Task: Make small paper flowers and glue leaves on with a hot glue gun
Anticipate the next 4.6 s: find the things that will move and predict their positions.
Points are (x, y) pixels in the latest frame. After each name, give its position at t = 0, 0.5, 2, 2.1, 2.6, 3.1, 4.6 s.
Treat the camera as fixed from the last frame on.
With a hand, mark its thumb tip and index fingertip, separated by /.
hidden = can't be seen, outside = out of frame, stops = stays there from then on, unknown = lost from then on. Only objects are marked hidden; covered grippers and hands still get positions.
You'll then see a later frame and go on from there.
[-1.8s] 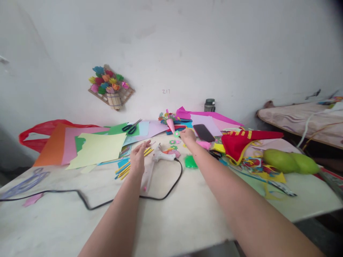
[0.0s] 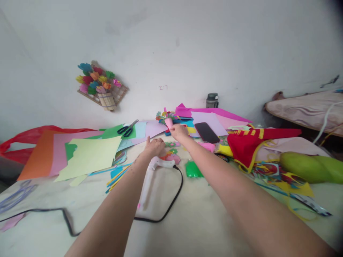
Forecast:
left hand: (161, 146)/(165, 149) (163, 146)/(166, 148) (163, 139)/(163, 139) (163, 139)/(165, 143) (158, 143)/(165, 148) (161, 153)/(163, 157) (160, 158)/(158, 162)
right hand: (171, 131)/(170, 131) (171, 129)/(170, 132) (164, 134)/(166, 134) (163, 136)/(165, 137) (158, 148)/(156, 148) (158, 154)/(158, 149) (157, 161)/(154, 146)

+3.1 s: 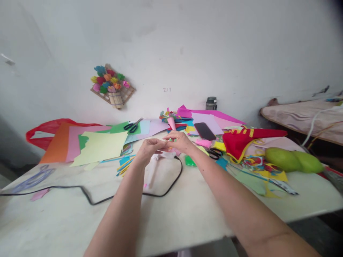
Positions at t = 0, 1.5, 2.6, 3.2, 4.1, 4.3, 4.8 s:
left hand: (166, 142)/(167, 146) (165, 146)/(162, 151) (162, 148)/(164, 151) (165, 149)/(166, 153) (163, 144)/(165, 145) stops
right hand: (163, 144)/(163, 140) (162, 150)/(159, 138) (164, 149)/(163, 134) (165, 151)/(163, 136) (167, 137)/(164, 141) (167, 138)/(162, 142) (166, 143)/(160, 144)

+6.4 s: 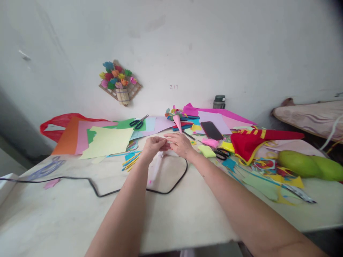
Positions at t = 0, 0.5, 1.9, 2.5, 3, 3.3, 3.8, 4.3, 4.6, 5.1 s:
right hand: (171, 143)/(163, 141) (170, 142)/(162, 141) (171, 145)/(161, 140) (172, 136)/(171, 139) (170, 136)/(170, 140) (170, 138)/(168, 140) (169, 140)/(166, 140) (168, 140)/(163, 140) (167, 140)/(162, 139) (169, 137)/(167, 138)

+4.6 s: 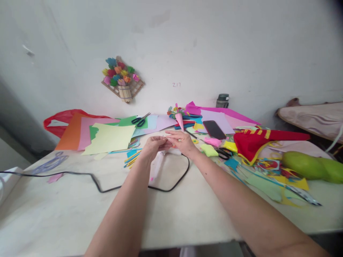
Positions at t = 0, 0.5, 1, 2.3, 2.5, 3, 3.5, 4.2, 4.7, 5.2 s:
white hot glue gun: (161, 156) (161, 156) (161, 156) (161, 156) (161, 156) (161, 156) (165, 148) (174, 133) (178, 129) (173, 130)
left hand: (168, 139)/(170, 140) (170, 139)/(173, 140) (170, 140)/(173, 139) (170, 136)/(178, 135) (169, 134)/(178, 137) (161, 134)/(160, 138) (166, 149)/(159, 146) (163, 131)/(160, 131) (162, 153)/(156, 152) (151, 179)/(152, 173)
right hand: (169, 138)/(164, 137) (172, 135)/(170, 136) (173, 136)/(170, 138) (173, 136)/(172, 137) (182, 128)/(180, 132) (198, 132)/(197, 135) (177, 138)/(177, 138) (179, 140)/(177, 128) (175, 139)/(177, 138) (169, 139)/(170, 140)

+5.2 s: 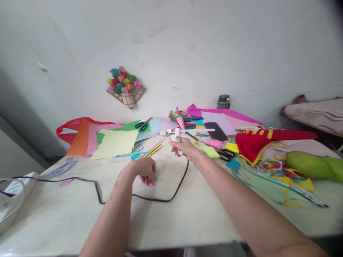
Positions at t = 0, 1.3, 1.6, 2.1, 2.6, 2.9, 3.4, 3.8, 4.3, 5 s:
white hot glue gun: (173, 133) (187, 124) (189, 126) (189, 127) stops
left hand: (153, 181)/(154, 176) (170, 149)/(171, 149) (172, 148)/(172, 150) (181, 149)/(176, 148) (173, 145)/(173, 143) (177, 144)/(175, 145) (177, 143)/(176, 144) (176, 140)/(175, 142) (177, 137)/(175, 139) (180, 141)/(178, 143)
right hand: (170, 142)/(171, 144) (184, 133)/(186, 134) (184, 134)/(186, 134) (184, 135)/(185, 136) (183, 136)/(184, 137) (183, 137)/(184, 137) (183, 138)/(184, 137) (183, 139)/(184, 136) (182, 139)/(184, 136) (184, 138)/(186, 133)

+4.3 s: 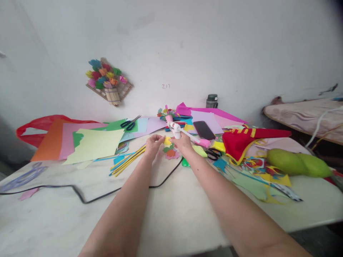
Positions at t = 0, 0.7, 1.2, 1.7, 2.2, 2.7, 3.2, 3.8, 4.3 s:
white hot glue gun: (175, 128) (174, 128) (169, 128) (166, 131) (162, 136) stops
yellow paper flower: (167, 142) (170, 142) (159, 141) (145, 142) stops
left hand: (165, 137)/(163, 140) (168, 142)/(166, 143) (161, 143)/(161, 145) (146, 145)/(147, 144) (146, 147)/(147, 146) stops
right hand: (170, 139)/(172, 136) (172, 138)/(174, 133) (164, 139)/(166, 138) (163, 139)/(165, 143) (159, 145)/(165, 150) (159, 147)/(166, 150) stops

